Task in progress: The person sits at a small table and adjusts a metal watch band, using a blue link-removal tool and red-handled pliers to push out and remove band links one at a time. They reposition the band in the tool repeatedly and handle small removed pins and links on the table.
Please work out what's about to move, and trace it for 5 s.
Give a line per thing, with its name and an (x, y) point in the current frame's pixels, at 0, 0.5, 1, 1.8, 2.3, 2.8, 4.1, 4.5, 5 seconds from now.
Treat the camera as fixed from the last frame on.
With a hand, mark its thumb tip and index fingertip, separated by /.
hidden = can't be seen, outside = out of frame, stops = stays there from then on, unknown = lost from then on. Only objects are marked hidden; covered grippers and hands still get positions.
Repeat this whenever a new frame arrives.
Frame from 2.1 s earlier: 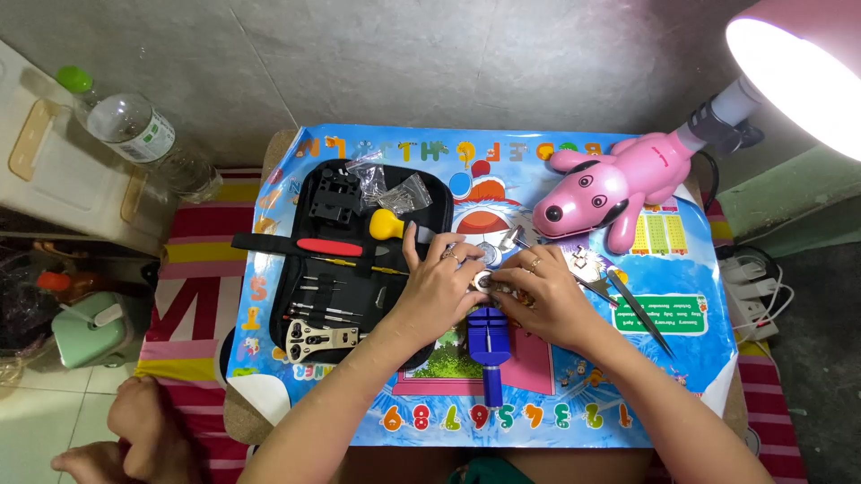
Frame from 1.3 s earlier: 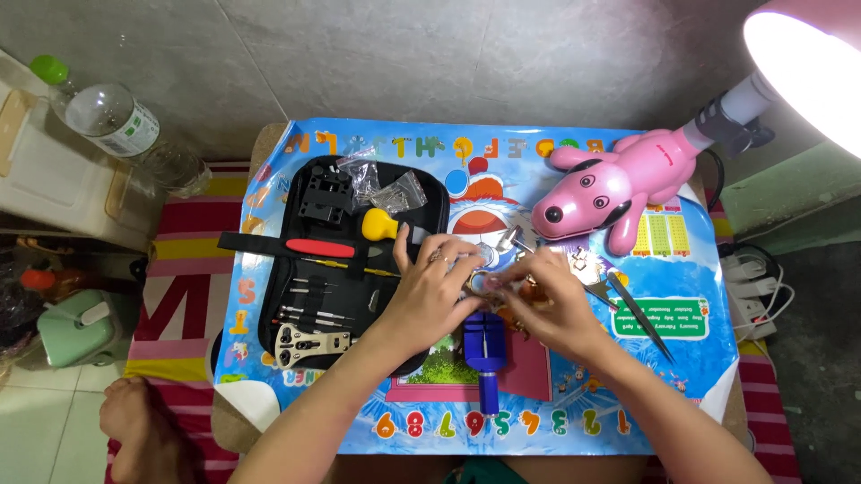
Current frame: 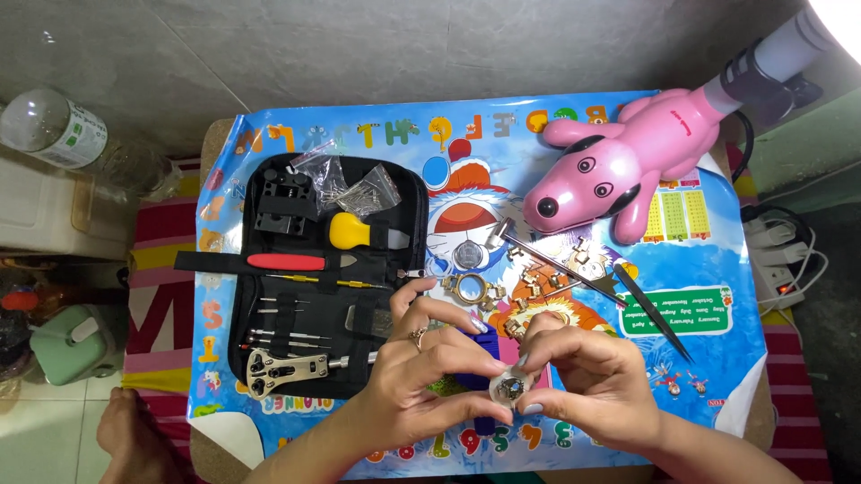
round watch movement with white dial: (509, 389) (511, 392) (510, 393) (507, 393) (508, 387) (512, 383) (498, 319) stops
left hand: (507, 420)/(493, 380) (508, 419)/(499, 382) (509, 427)/(497, 385) (511, 428)/(495, 385) (513, 424)/(498, 379) (511, 413)/(503, 377) (487, 356)/(511, 318) (493, 358)/(503, 314) (497, 355)/(504, 313)
right hand: (524, 411)/(527, 375) (527, 412)/(530, 381) (528, 412)/(525, 379) (522, 406)/(515, 378) (527, 399)/(520, 368) (529, 397)/(526, 369) (511, 347)/(501, 325) stops

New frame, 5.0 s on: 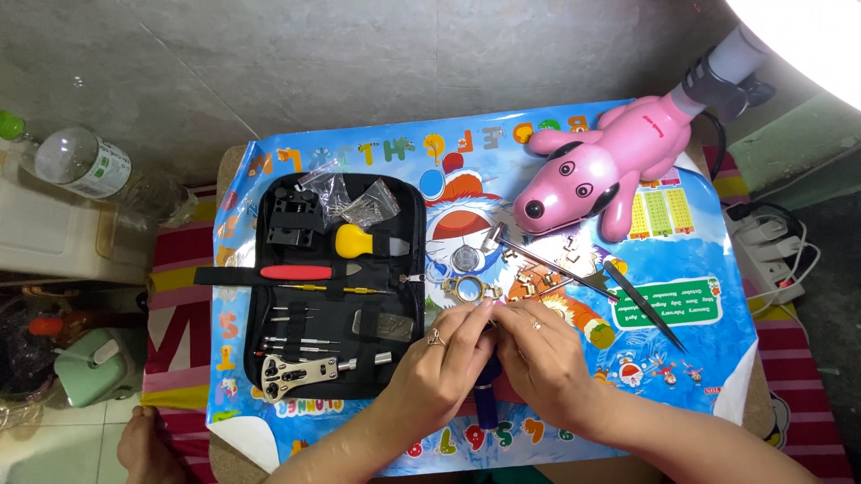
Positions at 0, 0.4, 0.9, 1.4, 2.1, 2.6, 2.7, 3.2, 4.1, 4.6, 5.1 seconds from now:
round watch movement with white dial: (481, 308) (478, 308) (463, 301) (452, 289) (467, 314) (490, 313) (489, 323) hidden hidden hidden hidden
left hand: (487, 342)/(490, 300) (480, 325)/(473, 289) (472, 315)/(471, 275) (457, 304)/(451, 265) (480, 320)/(480, 310) (491, 330)/(488, 312) (490, 334)/(484, 315) (454, 317)/(466, 287) (496, 321)/(503, 296) (503, 416)/(524, 413) (489, 476)/(502, 482)
right hand: (499, 330)/(488, 309) (495, 327)/(483, 307) (491, 312)/(473, 290) (502, 306)/(503, 303) (493, 310)/(484, 308) (515, 320)/(514, 311) (599, 303)/(588, 287) (618, 305)/(628, 291) (632, 316)/(631, 300) (466, 290)/(453, 278) (324, 303)/(310, 299)

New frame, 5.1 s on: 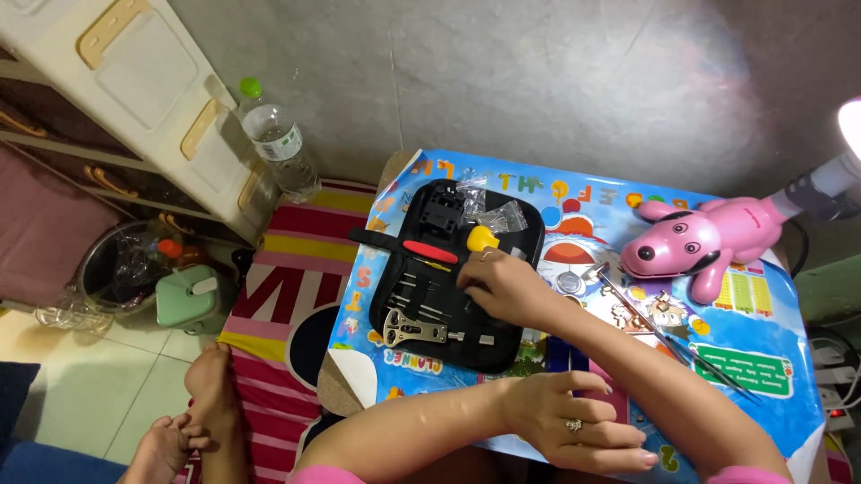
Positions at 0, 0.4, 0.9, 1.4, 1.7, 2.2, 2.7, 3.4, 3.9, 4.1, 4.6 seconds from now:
thin metal precision screwdriver: hidden hidden hidden hidden (588, 270) (628, 302) (632, 303) (636, 346) (652, 337) (643, 335) hidden
left hand: (627, 456)/(652, 453) (628, 429)/(643, 429) (636, 426)/(652, 430) (642, 441)/(670, 420) (563, 281)/(558, 263) (586, 281)/(595, 269) (597, 295)/(605, 280) (623, 340)/(629, 316) (622, 345)/(632, 328) (610, 344)/(626, 323) (603, 304)/(603, 289)
right hand: (476, 291)/(466, 285) (444, 307)/(441, 303) (429, 322)/(425, 305) (503, 288)/(499, 278) (604, 283)/(603, 273) (661, 336)/(643, 326) (662, 346)/(635, 322) (644, 357)/(648, 350) (659, 365)/(662, 357) (653, 366)/(654, 358) (630, 341)/(638, 350)

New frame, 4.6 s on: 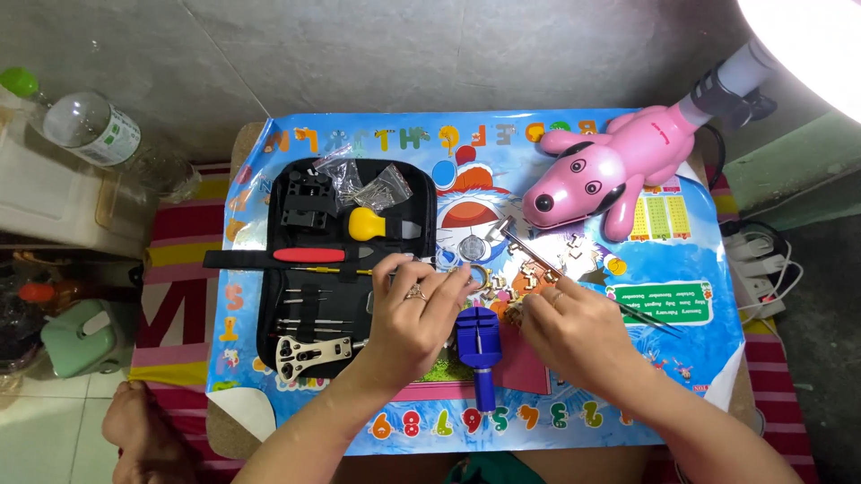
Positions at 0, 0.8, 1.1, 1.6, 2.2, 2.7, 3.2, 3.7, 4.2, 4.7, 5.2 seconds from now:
red-handled case knife: (316, 254) (316, 254) (316, 254) (389, 271) (527, 302) (635, 339) (599, 392) (609, 399) (614, 394) (616, 387) (588, 409)
left hand: (478, 279)/(471, 266) (273, 196)/(263, 188) (244, 194)/(232, 189) (219, 185)/(218, 181) (405, 219)/(405, 221) (533, 307)/(541, 282) (510, 311)/(532, 288) (518, 320)/(539, 291) (525, 323)/(539, 294) (523, 320)/(537, 300) (514, 323)/(536, 298)
right hand: (523, 302)/(533, 310) (413, 308)/(421, 310) (333, 267)/(329, 267) (271, 276)/(260, 266) (502, 295)/(480, 286) (583, 327)/(600, 310) (551, 386)/(589, 371) (554, 381)/(591, 370) (560, 385)/(592, 366) (559, 380)/(591, 358) (541, 386)/(567, 374)

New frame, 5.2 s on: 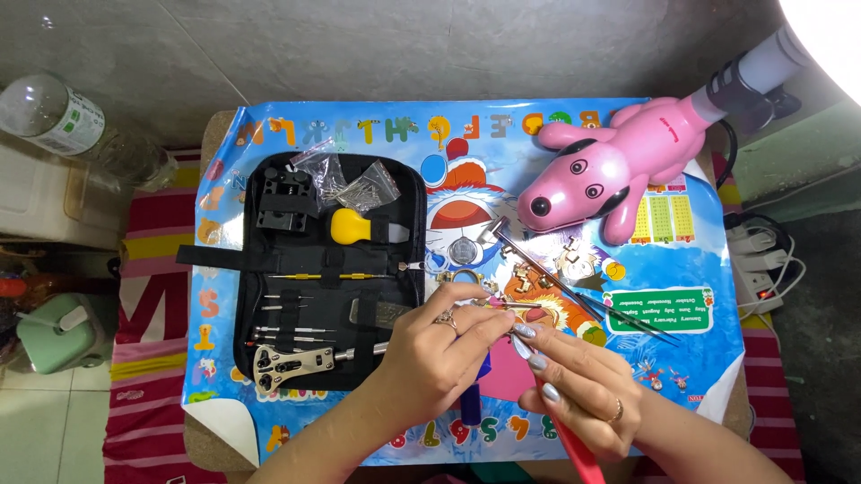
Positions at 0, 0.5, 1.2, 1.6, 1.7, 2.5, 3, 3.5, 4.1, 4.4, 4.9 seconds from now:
red-handled case knife: (565, 430) (557, 437) (594, 375) (591, 398) (588, 398) (607, 373) (618, 364) (614, 366) (610, 372) (592, 378) (608, 375)
left hand: (488, 339)/(511, 314) (488, 336)/(511, 313) (488, 327)/(512, 310) (493, 332)/(512, 312) (491, 332)/(512, 311) (491, 327)/(512, 306) (500, 325)/(511, 302) (499, 324)/(510, 306) (499, 334)/(517, 310) stops
right hand: (518, 400)/(545, 390) (510, 396)/(539, 397) (539, 368)/(561, 354) (532, 382)/(562, 367) (527, 382)/(558, 369) (548, 361)/(565, 343) (568, 352)/(591, 343) (570, 360)/(591, 350) (556, 359)/(585, 352) (539, 356)/(555, 348) (534, 362)/(557, 342)

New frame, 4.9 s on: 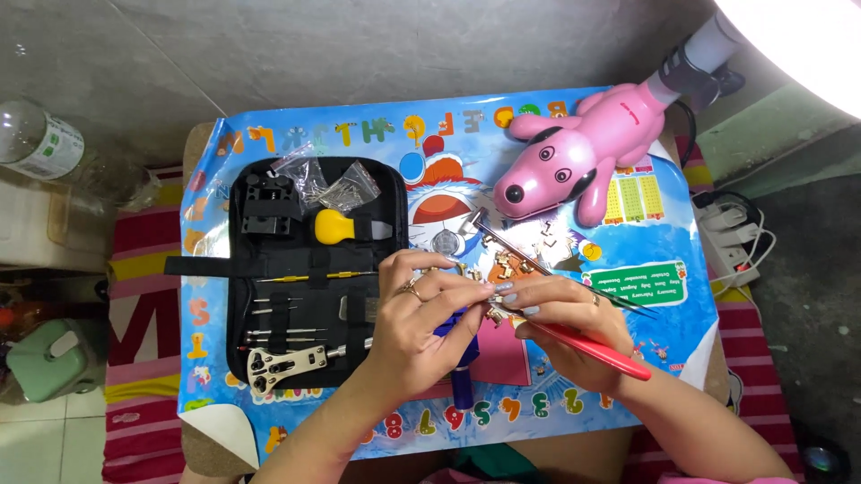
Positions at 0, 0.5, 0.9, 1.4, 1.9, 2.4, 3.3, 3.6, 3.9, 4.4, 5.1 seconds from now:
round watch movement with white dial: (491, 301) (490, 303) (492, 304) (494, 304) (497, 304) (491, 302) (493, 307) (497, 308) (496, 310) (494, 318) (504, 324)
red-handled case knife: (581, 343) (590, 339) (588, 344) (585, 376) (592, 368) (610, 331) (586, 346) (592, 346) (590, 344) (590, 358) (599, 368)
left hand: (479, 309)/(492, 292) (484, 314)/(492, 296) (474, 315)/(493, 300) (487, 318)/(489, 310) (477, 329)/(494, 312) (478, 319)/(485, 313) (485, 314)/(487, 314) (487, 320)/(492, 314) (482, 320)/(491, 315) (488, 322)/(487, 308) (489, 327)/(495, 326)
right hand: (514, 339)/(532, 316) (526, 335)/(540, 316) (514, 337)/(525, 318) (515, 339)/(527, 330) (514, 341)/(524, 329) (533, 323)/(543, 309) (526, 338)/(532, 327) (525, 340)/(528, 330) (525, 331)/(526, 328) (523, 360)/(541, 333) (524, 362)/(534, 343)

